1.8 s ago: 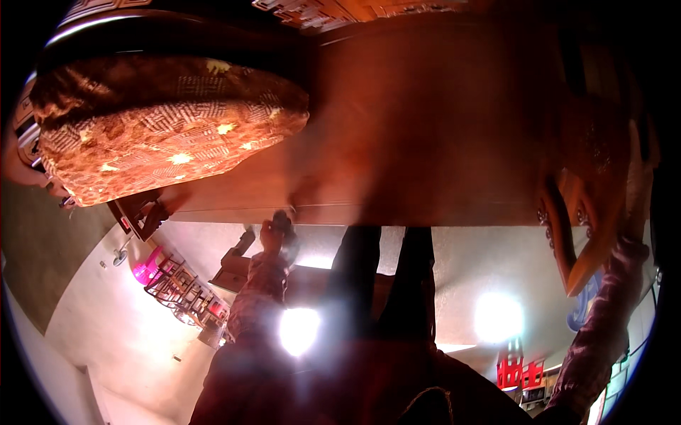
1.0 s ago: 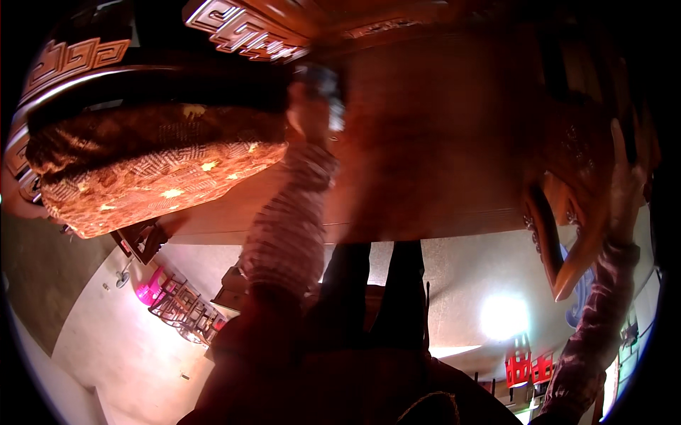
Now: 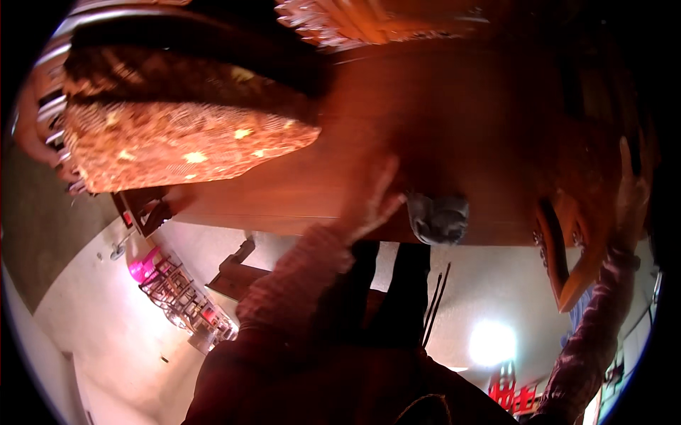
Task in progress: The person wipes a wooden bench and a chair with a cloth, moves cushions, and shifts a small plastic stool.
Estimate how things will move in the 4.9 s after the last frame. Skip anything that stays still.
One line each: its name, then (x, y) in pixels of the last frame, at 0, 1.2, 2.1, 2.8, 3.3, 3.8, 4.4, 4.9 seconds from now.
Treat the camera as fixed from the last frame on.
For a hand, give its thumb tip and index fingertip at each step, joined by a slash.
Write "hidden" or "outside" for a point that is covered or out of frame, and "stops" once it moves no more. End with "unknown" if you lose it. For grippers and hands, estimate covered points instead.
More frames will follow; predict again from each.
folded orange patterned cushion: (181, 122) (177, 113) (198, 254) (186, 239) (177, 233) (185, 214) (188, 212) (182, 215)
left hand: (394, 195)/(392, 166) (104, 130)/(76, 97) (201, 307)/(173, 302) (187, 287)/(150, 278) (178, 286)/(142, 282) (177, 265)/(138, 261) (174, 256)/(132, 253) (177, 265)/(136, 257)

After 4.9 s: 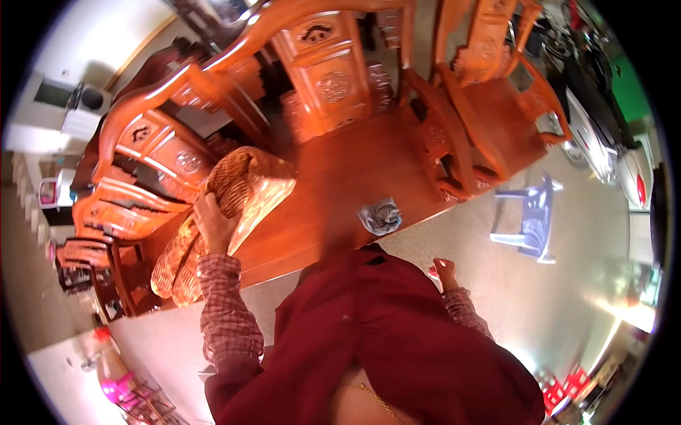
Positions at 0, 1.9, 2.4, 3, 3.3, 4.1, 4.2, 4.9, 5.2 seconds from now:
right hand: (433, 259)/(431, 261) (429, 249)/(428, 249) stops

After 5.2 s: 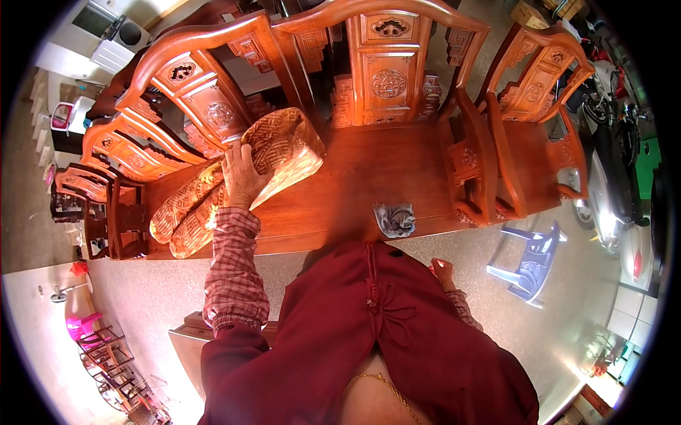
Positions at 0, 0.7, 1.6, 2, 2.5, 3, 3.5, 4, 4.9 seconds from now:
folded orange patterned cushion: (237, 177) (238, 177) (243, 177) (242, 177) (243, 176) (242, 177) (243, 179) (241, 174) (234, 161)
left hand: (270, 168)/(250, 150) (270, 168)/(250, 150) (267, 166)/(247, 147) (267, 166)/(247, 147) (268, 166)/(247, 146) (270, 166)/(248, 148) (270, 173)/(249, 151) (261, 179)/(245, 143) (242, 155)/(233, 128)
right hand: (432, 259)/(429, 261) (431, 259)/(428, 260) (428, 258)/(425, 259) (426, 258)/(425, 259) (428, 259)/(426, 260) (431, 259)/(427, 261) (429, 259)/(426, 261) (420, 256)/(418, 258) (393, 266)/(390, 269)

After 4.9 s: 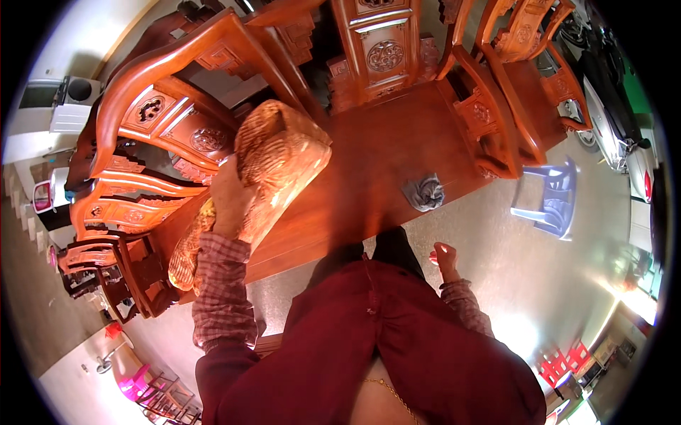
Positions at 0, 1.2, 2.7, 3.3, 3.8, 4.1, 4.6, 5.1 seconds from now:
gray cleaning cloth: (425, 193) (421, 197) (335, 70) (331, 72) (336, 63) (335, 130) (320, 139) (319, 141)
folded orange patterned cushion: (252, 191) (261, 168) (260, 143) (261, 142) (260, 146) (258, 143) hidden hidden
left hand: (258, 182)/(238, 155) (230, 184)/(196, 159) (255, 171)/(216, 146) (257, 170)/(216, 148) (255, 174)/(213, 150) (253, 169)/(213, 149) unknown
right hand: (434, 243)/(432, 246) (417, 215)/(431, 198) (339, 74)/(345, 68) (334, 72)/(335, 66) (340, 67)/(341, 57) (344, 132)/(342, 126) (323, 138)/(322, 133) (322, 137)/(323, 138)

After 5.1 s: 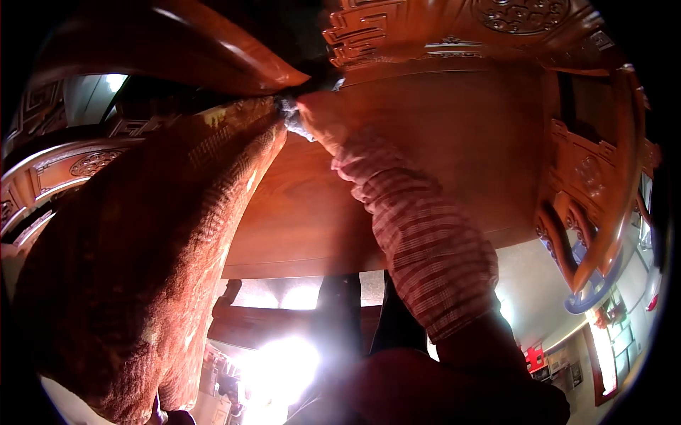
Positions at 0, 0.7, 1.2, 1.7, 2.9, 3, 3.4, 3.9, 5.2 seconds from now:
gray cleaning cloth: (300, 110) (441, 135) (462, 80) (542, 83) (475, 160) (509, 212) (488, 215) (390, 214) (362, 208)
folded orange patterned cushion: hidden hidden hidden hidden (172, 257) (175, 246) (178, 257) (168, 273) (142, 264)
right hand: (307, 105)/(309, 106) (447, 142)/(450, 136) (473, 83)/(479, 85) (552, 80)/(555, 86) (485, 185)/(485, 185) (501, 218)/(503, 216) (479, 225)/(484, 222) (401, 228)/(404, 221) (360, 210)/(362, 212)

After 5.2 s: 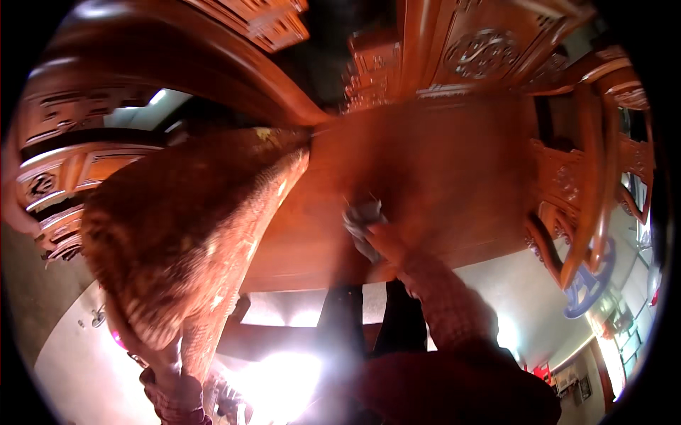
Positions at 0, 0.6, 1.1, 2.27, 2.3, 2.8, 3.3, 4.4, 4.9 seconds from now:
gray cleaning cloth: (364, 224) (443, 306) (425, 350) (438, 361) (437, 362) (423, 381) (429, 382) (481, 365) (509, 347)
folded orange patterned cushion: (191, 234) (169, 298) (185, 301) (510, 292) (519, 289) (569, 244) (579, 289) (582, 323) (608, 314)
left hand: (165, 306)/(113, 283) (203, 287)/(121, 250) (196, 274)/(137, 247) (581, 260)/(644, 171) unknown
right hand: (362, 226)/(364, 228) (448, 308)/(446, 310) (430, 352)/(429, 352) (439, 366)/(436, 363) (437, 367)/(432, 365) (419, 387)/(412, 385) (425, 388)/(419, 385) (482, 369)/(476, 367) (505, 354)/(500, 352)

